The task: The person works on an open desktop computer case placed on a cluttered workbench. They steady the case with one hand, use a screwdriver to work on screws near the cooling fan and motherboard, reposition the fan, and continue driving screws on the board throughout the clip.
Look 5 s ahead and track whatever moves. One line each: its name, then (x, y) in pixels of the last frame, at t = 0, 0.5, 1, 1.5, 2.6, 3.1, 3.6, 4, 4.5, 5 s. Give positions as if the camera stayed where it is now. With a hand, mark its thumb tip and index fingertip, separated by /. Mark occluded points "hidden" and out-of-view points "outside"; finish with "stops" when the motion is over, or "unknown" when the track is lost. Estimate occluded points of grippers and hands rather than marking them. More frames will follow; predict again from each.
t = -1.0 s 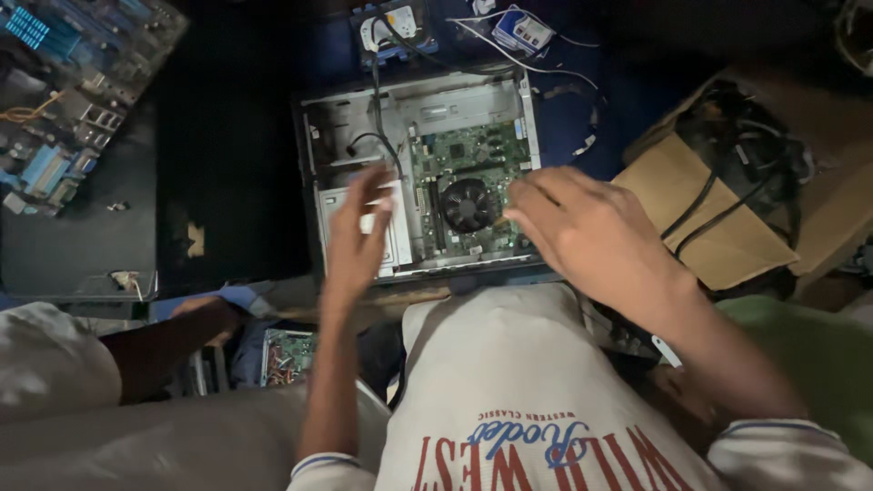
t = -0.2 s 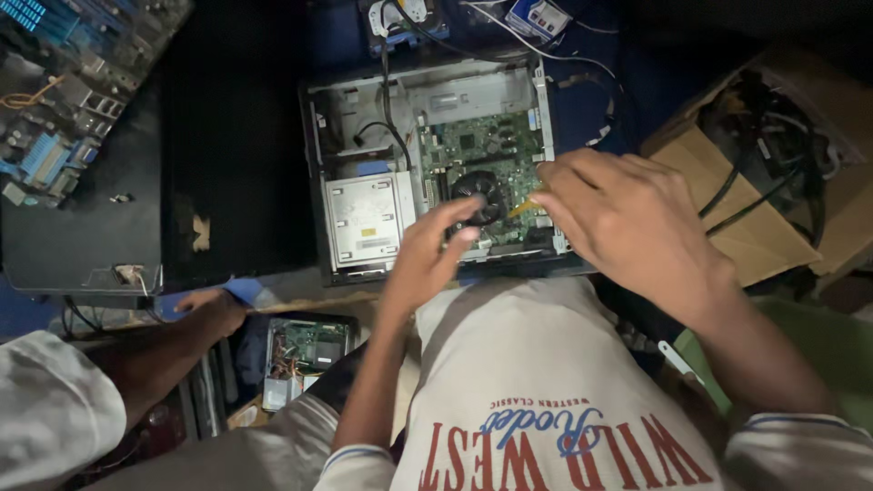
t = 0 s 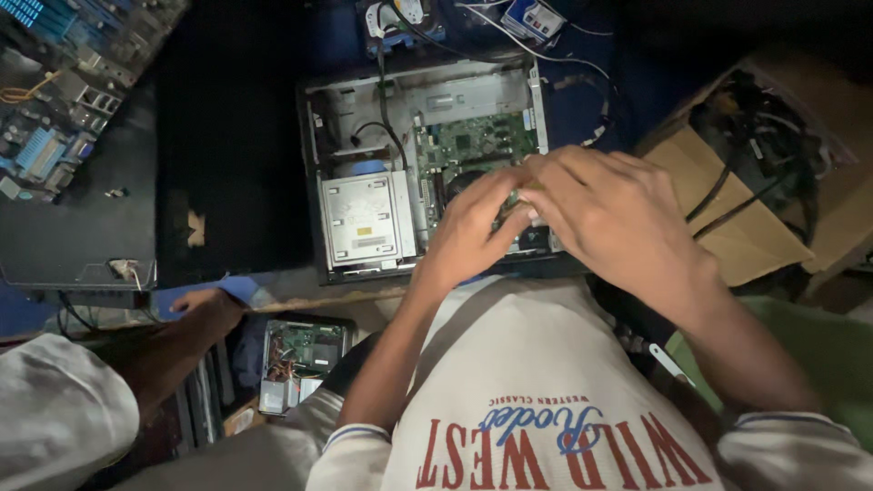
yellow-handled screwdriver: (521, 195) (525, 194) (532, 174) (530, 175) (533, 157) (514, 188) (512, 194) (523, 191) (525, 205) (533, 193)
left hand: (529, 212)/(524, 177) (531, 205)/(529, 188) (524, 195)/(531, 175) (529, 195)/(533, 177) (427, 239)/(416, 200) (434, 286)/(430, 249) (520, 204)/(516, 174) (514, 213)/(523, 188) (525, 217)/(531, 198) (520, 213)/(531, 189)
right hand: (526, 196)/(539, 178) (549, 205)/(533, 170) (516, 187)/(539, 159) (546, 196)/(548, 170) (557, 151)/(550, 116) (560, 202)/(531, 149) (546, 217)/(521, 174) (502, 198)/(547, 185) (546, 229)/(539, 196) (566, 209)/(589, 183)

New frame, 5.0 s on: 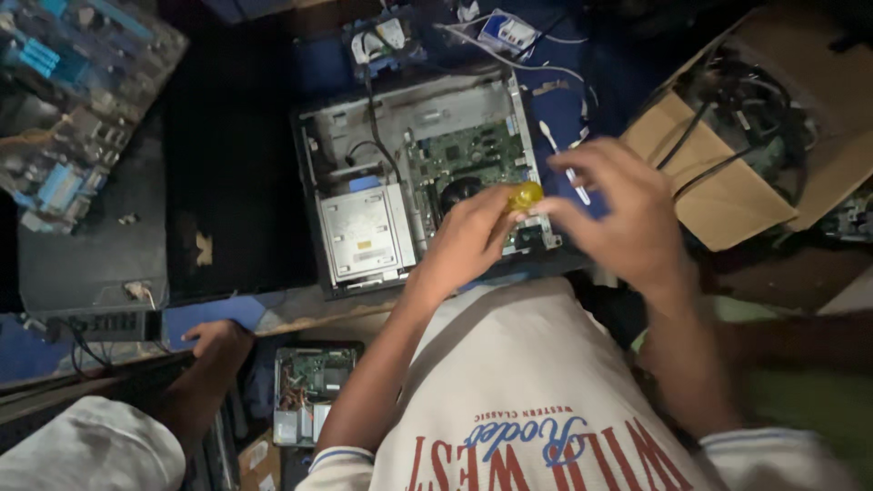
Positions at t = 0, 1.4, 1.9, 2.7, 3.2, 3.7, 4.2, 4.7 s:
right hand: (558, 207)/(577, 181) (537, 217)/(527, 187) (517, 215)/(542, 198) (503, 209)/(535, 199) (513, 213)/(526, 198) (518, 219)/(530, 196) (515, 217)/(543, 189) (529, 205)/(550, 181)

